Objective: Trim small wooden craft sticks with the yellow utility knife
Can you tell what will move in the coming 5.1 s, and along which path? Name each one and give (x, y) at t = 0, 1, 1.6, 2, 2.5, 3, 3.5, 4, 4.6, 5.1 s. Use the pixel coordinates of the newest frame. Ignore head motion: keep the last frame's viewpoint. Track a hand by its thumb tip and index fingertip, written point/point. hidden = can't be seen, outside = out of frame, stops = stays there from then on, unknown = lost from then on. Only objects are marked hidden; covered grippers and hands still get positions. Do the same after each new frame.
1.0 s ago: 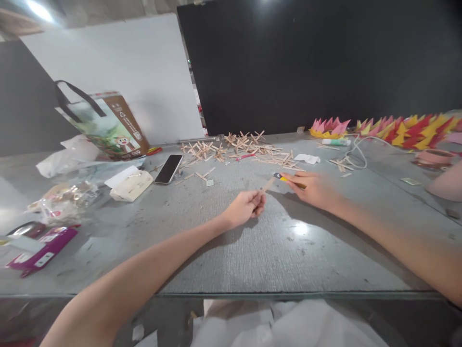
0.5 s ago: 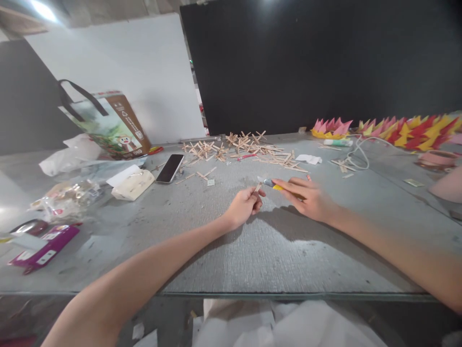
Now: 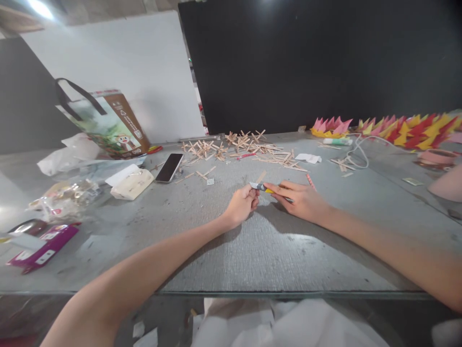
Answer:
yellow utility knife: (272, 192) (281, 186) (286, 182) (289, 181) (282, 191) (280, 194) (280, 196) stops
small wooden craft stick: (258, 183) (257, 188) (262, 197) (262, 188) (261, 182) (261, 183) (265, 187) (264, 190) stops
left hand: (256, 189)/(257, 197) (259, 192)/(265, 195) (268, 200)/(271, 203) (261, 196)/(263, 197) (263, 189)/(260, 198) (265, 190)/(259, 198) (269, 195)/(265, 206) (269, 200)/(266, 210) (265, 202)/(261, 214) (265, 204)/(263, 215)
right hand: (275, 196)/(265, 185) (280, 190)/(271, 180) (275, 186)/(277, 187) (281, 184)/(280, 186) (280, 194)/(276, 192) (281, 196)/(267, 188) (281, 197)/(267, 193) stops

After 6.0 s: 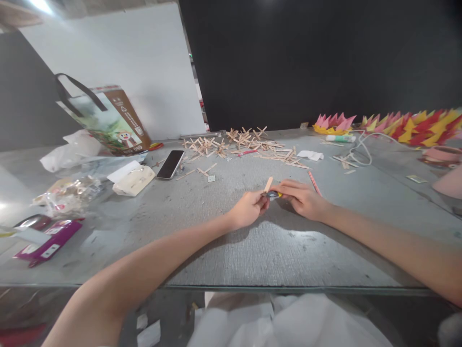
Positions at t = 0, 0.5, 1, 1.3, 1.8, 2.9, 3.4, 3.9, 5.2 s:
yellow utility knife: (281, 195) (281, 194) (282, 195) (286, 193) (278, 200) hidden hidden (378, 242) (276, 191)
small wooden craft stick: (267, 188) (265, 186) (267, 187) (256, 181) (255, 183) (259, 187) (263, 191) (266, 194) (254, 187)
left hand: (267, 199)/(264, 209) (264, 199)/(262, 208) (269, 197)/(264, 208) (263, 188)/(261, 189) (265, 191)/(261, 191) (259, 180)/(257, 186) (262, 188)/(262, 192) (261, 192)/(263, 194) (252, 192)/(254, 194)
right hand: (284, 194)/(267, 190) (283, 194)/(268, 190) (284, 195)/(268, 191) (277, 199)/(271, 195) (267, 206)/(269, 199) unknown

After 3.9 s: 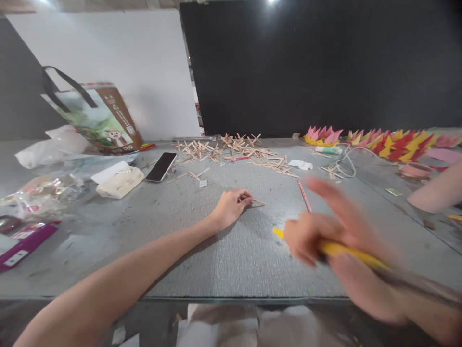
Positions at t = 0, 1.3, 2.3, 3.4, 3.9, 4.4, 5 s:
yellow utility knife: (354, 256) (266, 199) (261, 204) (258, 205) (257, 204) stops
small wooden craft stick: (256, 201) (245, 194) stops
right hand: (317, 247)/(289, 218) (265, 203)/(256, 193) (265, 207)/(253, 195) stops

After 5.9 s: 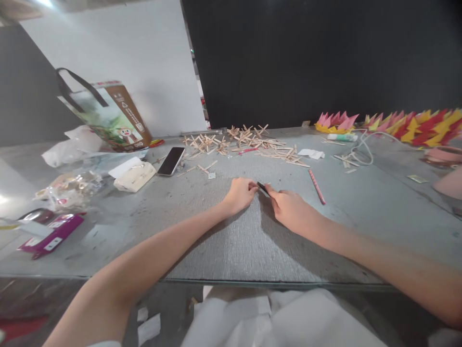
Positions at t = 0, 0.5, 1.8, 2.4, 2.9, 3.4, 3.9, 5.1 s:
small wooden craft stick: (257, 187) (258, 187) (260, 185) (253, 166) (254, 167) (254, 168) (256, 167) (260, 173)
left hand: (257, 188)/(259, 190) (257, 189)/(261, 191) (256, 188)/(259, 189) (250, 176)/(252, 176) (251, 176)/(252, 189) (251, 178)/(250, 189) (252, 176)/(247, 187) (253, 180)/(253, 188)
right hand: (277, 201)/(265, 186) (278, 203)/(267, 187) (280, 203)/(266, 189) (273, 195)/(264, 177) (273, 194)/(265, 176) (273, 196)/(264, 177) (274, 196)/(264, 177) (269, 192)/(261, 182)

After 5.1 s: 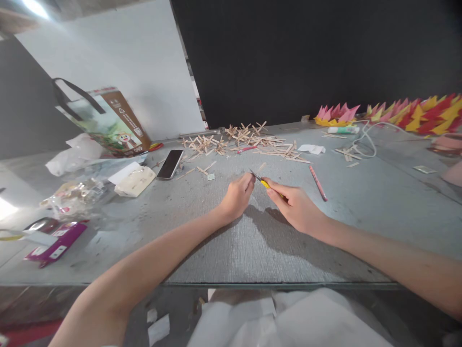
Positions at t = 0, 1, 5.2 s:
yellow utility knife: (267, 185) (268, 186) (248, 150)
small wooden craft stick: (258, 172) (253, 166) (254, 183)
right hand: (269, 191)/(260, 181) (271, 192)/(262, 179) (250, 169)/(238, 162)

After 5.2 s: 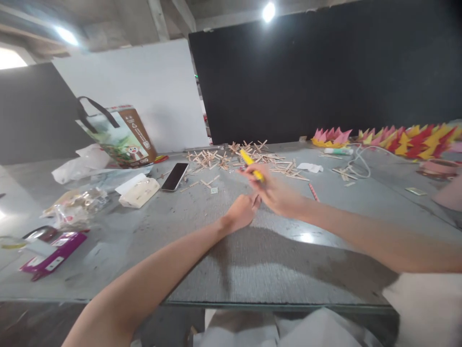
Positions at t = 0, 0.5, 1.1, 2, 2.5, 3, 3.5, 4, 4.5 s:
yellow utility knife: (252, 167) (282, 201) (278, 206) (278, 206) (278, 210) (280, 211) (277, 206) stops
small wooden craft stick: (256, 198) (255, 183) (260, 186) (264, 189) (262, 186) (245, 178) (253, 181) (258, 185) (261, 187)
left hand: (258, 197)/(260, 201) (254, 192)/(256, 198) (257, 199)/(253, 205) (260, 199)/(258, 206) (257, 196)/(260, 200) (246, 184)/(249, 192) (252, 189)/(251, 188) (255, 193)/(254, 195) (257, 195)/(255, 200)
right hand: (254, 185)/(242, 178) (275, 208)/(280, 206) (273, 211)/(287, 218) (273, 210)/(288, 221) (275, 206)/(283, 226) (275, 204)/(281, 222) (273, 208)/(281, 219) (271, 211)/(272, 217) (271, 211)/(273, 219)

